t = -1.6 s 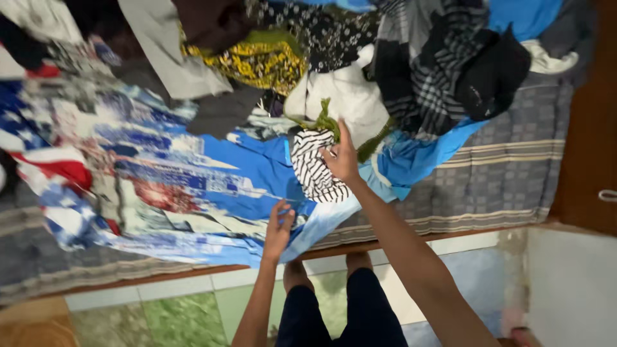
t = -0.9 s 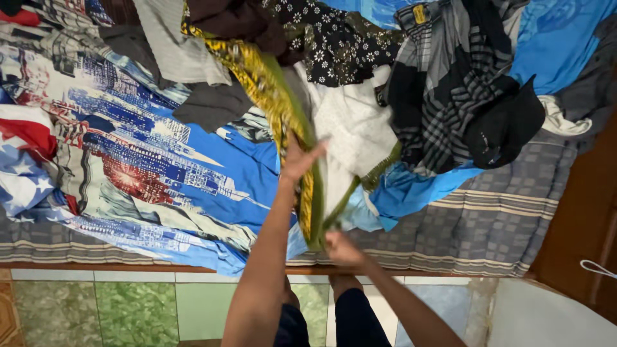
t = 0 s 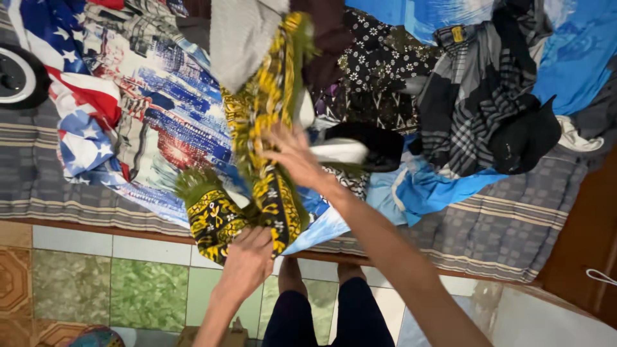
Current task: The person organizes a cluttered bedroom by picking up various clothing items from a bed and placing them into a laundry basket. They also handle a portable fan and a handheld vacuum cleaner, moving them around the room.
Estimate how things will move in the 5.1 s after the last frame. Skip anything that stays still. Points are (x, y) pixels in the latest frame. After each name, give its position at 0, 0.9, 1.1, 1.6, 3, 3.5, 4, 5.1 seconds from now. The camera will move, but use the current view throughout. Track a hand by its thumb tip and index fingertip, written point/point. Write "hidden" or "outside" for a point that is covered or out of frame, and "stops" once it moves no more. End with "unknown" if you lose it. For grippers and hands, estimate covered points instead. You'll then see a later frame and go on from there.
green and yellow patterned mat: (260, 159) (227, 179) (228, 177) (194, 271) outside outside outside outside
black and white striped garment: (347, 181) (347, 181) (341, 179) (340, 201) outside outside outside outside
left hand: (267, 257)/(265, 250) (202, 226)/(179, 219) (206, 225)/(185, 217) (189, 311)/(175, 301) outside outside outside outside
right hand: (293, 157)/(262, 156) (334, 196)/(350, 168) (328, 180)/(334, 166) (370, 198)/(355, 194) outside outside outside outside

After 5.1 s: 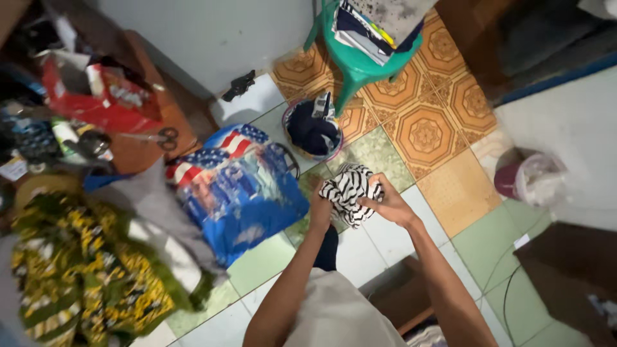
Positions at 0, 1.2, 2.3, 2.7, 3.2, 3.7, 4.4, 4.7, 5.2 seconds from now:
black and white striped garment: (351, 193) (317, 130) (344, 175) hidden hidden hidden hidden hidden hidden
left hand: (331, 190)/(328, 178) (316, 140)/(304, 123) (352, 298)/(331, 320) outside outside outside outside outside outside
right hand: (360, 201)/(370, 187) (335, 141)/(330, 131) (353, 263)/(339, 265) outside outside outside outside outside outside

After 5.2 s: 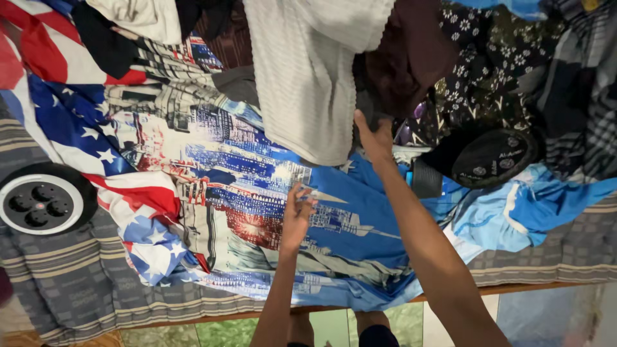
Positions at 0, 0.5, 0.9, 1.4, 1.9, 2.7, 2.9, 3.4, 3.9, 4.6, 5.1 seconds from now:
light gray ribbed blanket: (308, 72) (308, 72) (308, 72) (308, 72) outside outside outside outside outside (277, 15) (293, 62)
gray bolster pillow: outside outside outside outside outside outside outside outside outside outside (392, 27)
left hand: (310, 199)/(302, 182) (306, 199)/(294, 175) (324, 225)/(301, 191) (306, 101)/(283, 58) outside outside outside (297, 80)/(287, 80) outside (120, 0)/(130, 14) (254, 4)/outside
right hand: (358, 118)/(375, 114) (345, 148)/(358, 133) (389, 169)/(395, 148) (411, 151)/(417, 127) (327, 29)/(351, 6) (330, 60)/(336, 59) (331, 139)/(328, 134) (324, 1)/outside (344, 28)/(349, 26) outside (357, 57)/(368, 20)

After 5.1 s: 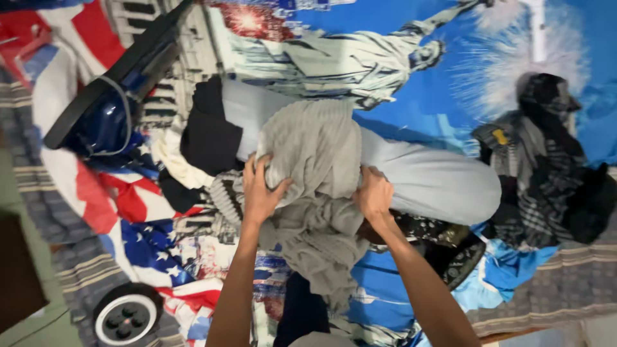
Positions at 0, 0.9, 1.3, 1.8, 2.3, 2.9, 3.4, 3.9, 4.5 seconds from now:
light gray ribbed blanket: (310, 188) (321, 198) (318, 204) (312, 181) stops
gray bolster pillow: (376, 159) (456, 249) (456, 290) (460, 298) (460, 300) (467, 309) (471, 319) outside outside
dark brown garment: (389, 174) (389, 174) (389, 174) (365, 218) (466, 261) (381, 236) (429, 272) outside outside
left hand: (293, 180)/(270, 152) (325, 176)/(316, 150) (368, 200)/(371, 169) (351, 213)/(361, 199) (472, 271)/(467, 259) (357, 251)/(384, 224) (437, 277)/(446, 268) outside outside
right hand: (358, 192)/(362, 169) (431, 240)/(451, 227) (457, 326)/(468, 327) (446, 326)/(446, 336) (449, 328)/(448, 319) (444, 320)/(449, 323) outside/(456, 340) outside outside

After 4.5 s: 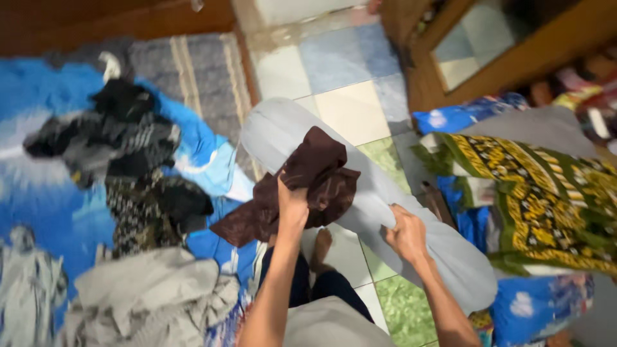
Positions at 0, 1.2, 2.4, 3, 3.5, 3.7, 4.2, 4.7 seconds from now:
gray bolster pillow: (371, 202) outside outside outside stops
dark brown garment: (304, 188) (487, 160) (487, 166) (493, 144) (545, 131) (502, 131) (558, 123) (534, 121)
left hand: (310, 173)/(310, 159) (525, 146)/(527, 134) (540, 147)/(532, 140) (577, 102)/(576, 81) (481, 135)/(482, 123) (512, 79)/(516, 75) (593, 76)/(607, 40) (550, 114)/(557, 87)
right hand: (388, 226)/(385, 215) outside (582, 149)/(590, 132) (525, 137)/(535, 129) outside (616, 127)/outside outside (544, 123)/(587, 93)

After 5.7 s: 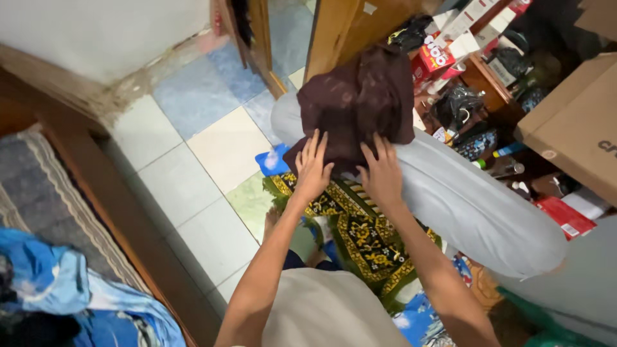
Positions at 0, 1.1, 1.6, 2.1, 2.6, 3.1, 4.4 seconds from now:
left hand: (332, 164)/(324, 132) outside outside outside outside outside unknown
right hand: (359, 166)/(363, 143) (177, 341)/(155, 335) outside outside outside outside unknown

